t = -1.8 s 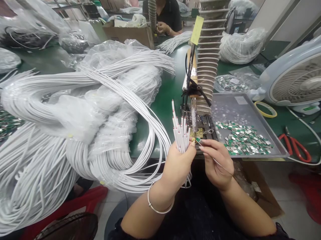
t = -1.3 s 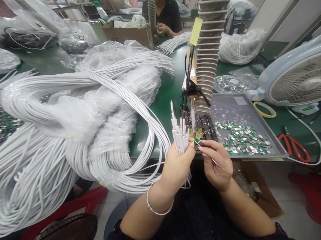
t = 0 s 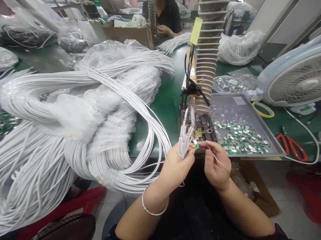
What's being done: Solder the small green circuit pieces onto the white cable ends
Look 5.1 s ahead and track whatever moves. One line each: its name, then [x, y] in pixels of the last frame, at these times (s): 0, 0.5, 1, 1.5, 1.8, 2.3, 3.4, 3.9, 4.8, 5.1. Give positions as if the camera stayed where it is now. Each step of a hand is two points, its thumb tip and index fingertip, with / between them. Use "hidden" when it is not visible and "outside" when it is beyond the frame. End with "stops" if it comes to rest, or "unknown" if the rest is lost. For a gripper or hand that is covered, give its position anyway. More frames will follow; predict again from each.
bundle of white cables: [185, 142] [185, 136] [184, 134] [183, 135] [182, 136] [184, 150] [176, 154] [184, 155] [184, 148] [182, 148]
thin solder wire: [216, 157] [214, 155] [213, 154] [212, 154] [212, 156] [213, 163] [250, 142] [225, 161] [221, 154] [219, 155]
small green circuit piece: [196, 145] [195, 138] [193, 136] [194, 137] [192, 138] [195, 150] hidden hidden hidden hidden
small green circuit piece: hidden hidden hidden hidden hidden hidden hidden [203, 159] [200, 148] [198, 147]
left hand: [194, 150]/[195, 154] [192, 144]/[193, 146] [191, 143]/[192, 144] [192, 143]/[192, 144] [191, 144]/[191, 146] [195, 154]/[197, 159] [190, 158]/[193, 160] [196, 159]/[197, 167] [201, 150]/[199, 157] [200, 150]/[196, 152]
right hand: [207, 152]/[204, 142] [205, 151]/[198, 147] [203, 149]/[198, 144] [202, 149]/[197, 144] [202, 151]/[197, 146] [203, 156]/[196, 151] [233, 136]/[228, 132] [207, 155]/[204, 157] [204, 149]/[204, 150] [203, 150]/[200, 150]

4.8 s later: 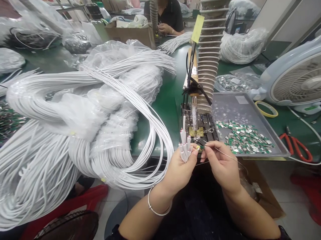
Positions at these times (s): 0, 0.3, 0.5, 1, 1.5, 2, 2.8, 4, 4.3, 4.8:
bundle of white cables: [185, 147] [183, 147] [183, 147] [182, 147] [180, 143] [180, 142] [179, 139] [183, 144] [184, 143] [185, 140]
thin solder wire: [223, 153] [220, 154] [220, 155] [218, 158] [216, 162] [216, 161] [215, 157] [215, 160] [216, 154] [216, 153]
small green circuit piece: [202, 147] [200, 146] [200, 146] [198, 146] [197, 143] [198, 141] [198, 138] [198, 147] [197, 143] [196, 138]
left hand: [202, 149]/[200, 156] [202, 149]/[198, 152] [202, 151]/[199, 155] [194, 149]/[195, 147] [193, 146]/[194, 144] [194, 145]/[195, 143] [195, 141]/[194, 139] [196, 150]/[198, 153] [196, 148]/[196, 150] [194, 144]/[194, 146]
right hand: [206, 149]/[205, 149] [204, 149]/[202, 149] [204, 149]/[201, 150] [210, 153]/[203, 144] [206, 156]/[201, 151] [207, 153]/[200, 149] [205, 150]/[199, 144] [206, 151]/[200, 148] [209, 151]/[207, 139] [206, 149]/[202, 146]

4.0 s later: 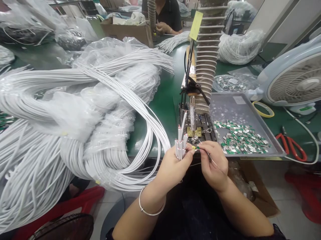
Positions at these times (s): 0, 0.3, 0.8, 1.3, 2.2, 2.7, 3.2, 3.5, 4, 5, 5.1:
bundle of white cables: [181, 145] [182, 144] [183, 141] [181, 139] [180, 141] [179, 155] [181, 161] [182, 158] [177, 153] [178, 148] [178, 147]
thin solder wire: [213, 161] [214, 155] [213, 154] [212, 151] [211, 153] [216, 166] [253, 162] [252, 139] [250, 138] [220, 153] [219, 152]
small green circuit piece: [196, 147] [195, 143] [194, 138] [192, 136] [192, 138] [200, 158] hidden hidden hidden hidden hidden
left hand: [194, 150]/[196, 154] [193, 149]/[193, 151] [192, 145]/[192, 147] [190, 143]/[191, 144] [190, 144]/[190, 147] [191, 154]/[195, 163] [195, 165]/[190, 173] [195, 166]/[194, 166] [190, 157]/[191, 157] [193, 148]/[193, 149] [193, 148]/[193, 149]
right hand: [203, 151]/[197, 148] [207, 151]/[205, 140] [204, 150]/[200, 147] [203, 147]/[199, 144] [202, 149]/[197, 146] [206, 160]/[200, 158] [241, 156]/[233, 148] [235, 134]/[230, 132] [232, 133]/[227, 130] [203, 149]/[201, 150] [202, 148]/[200, 149]

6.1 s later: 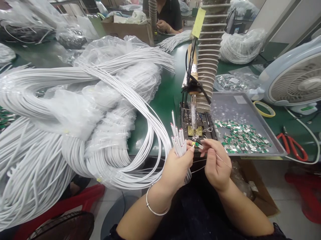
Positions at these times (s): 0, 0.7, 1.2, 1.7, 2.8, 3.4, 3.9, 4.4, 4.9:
bundle of white cables: [179, 143] [178, 138] [178, 136] [178, 136] [179, 143] [179, 141] [180, 136] stops
thin solder wire: [217, 155] [214, 156] [213, 155] [214, 156] [215, 157] [215, 154] [214, 150] stops
small green circuit piece: [197, 143] [197, 139] [197, 137] [197, 137] [197, 148] [194, 141] [194, 136] stops
left hand: [196, 148]/[194, 147] [198, 143]/[194, 143] [197, 140]/[193, 141] [197, 140]/[195, 141] [192, 148]/[193, 153] [193, 146]/[192, 152] [192, 141]/[192, 144] stops
right hand: [209, 151]/[202, 142] [205, 151]/[199, 146] [205, 148]/[198, 143] [205, 149]/[199, 143] [202, 150]/[197, 149] [207, 150]/[204, 140] [205, 148]/[198, 144] stops

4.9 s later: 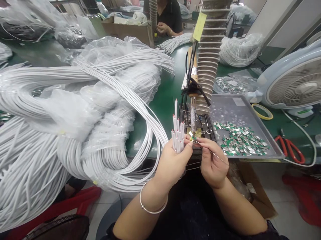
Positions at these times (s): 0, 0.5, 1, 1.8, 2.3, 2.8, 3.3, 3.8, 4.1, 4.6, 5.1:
bundle of white cables: [178, 138] [181, 148] [175, 156] [174, 154] [176, 152] [180, 154] [181, 155] [180, 154] [179, 152] [178, 152] [173, 149]
thin solder wire: [213, 153] [214, 158] [229, 169] [253, 141] [222, 161] [217, 159] [218, 159] [219, 157] [217, 157] [215, 159] [219, 170]
small green circuit piece: [192, 136] [195, 147] hidden hidden hidden hidden hidden hidden hidden hidden hidden
left hand: [191, 143]/[190, 146] [195, 152]/[195, 157] [189, 157]/[190, 165] [191, 156]/[188, 158] [192, 153]/[191, 158] [193, 156]/[194, 162] [197, 157]/[196, 161] [193, 156]/[193, 161] [195, 152]/[195, 160] [193, 151]/[193, 159] [187, 151]/[186, 154]
right hand: [203, 149]/[198, 145] [204, 153]/[197, 151] [217, 163]/[212, 157] [238, 138]/[234, 137] [208, 154]/[202, 155] [198, 154]/[195, 159] [198, 156]/[197, 161] [203, 151]/[200, 154] [201, 152]/[196, 149] [202, 154]/[196, 150] [208, 163]/[201, 157]

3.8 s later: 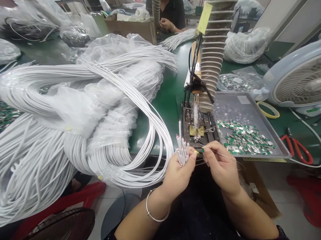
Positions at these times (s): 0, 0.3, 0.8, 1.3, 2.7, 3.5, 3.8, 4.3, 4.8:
bundle of white cables: [183, 151] [181, 149] [181, 149] [176, 147] [170, 155] [179, 151] [181, 150] [182, 150] [182, 145]
thin solder wire: [223, 155] [220, 155] [218, 157] [222, 168] hidden [222, 161] [222, 160] [219, 160] [223, 166]
left hand: [196, 154]/[196, 159] [198, 150]/[198, 158] [196, 149]/[196, 157] [189, 148]/[189, 151] [185, 157]/[182, 164] [192, 154]/[192, 155] [195, 153]/[195, 155] [197, 153]/[197, 155] [196, 147]/[196, 149]
right hand: [206, 149]/[203, 152] [204, 150]/[199, 147] [205, 152]/[199, 148] [211, 161]/[204, 155] unknown

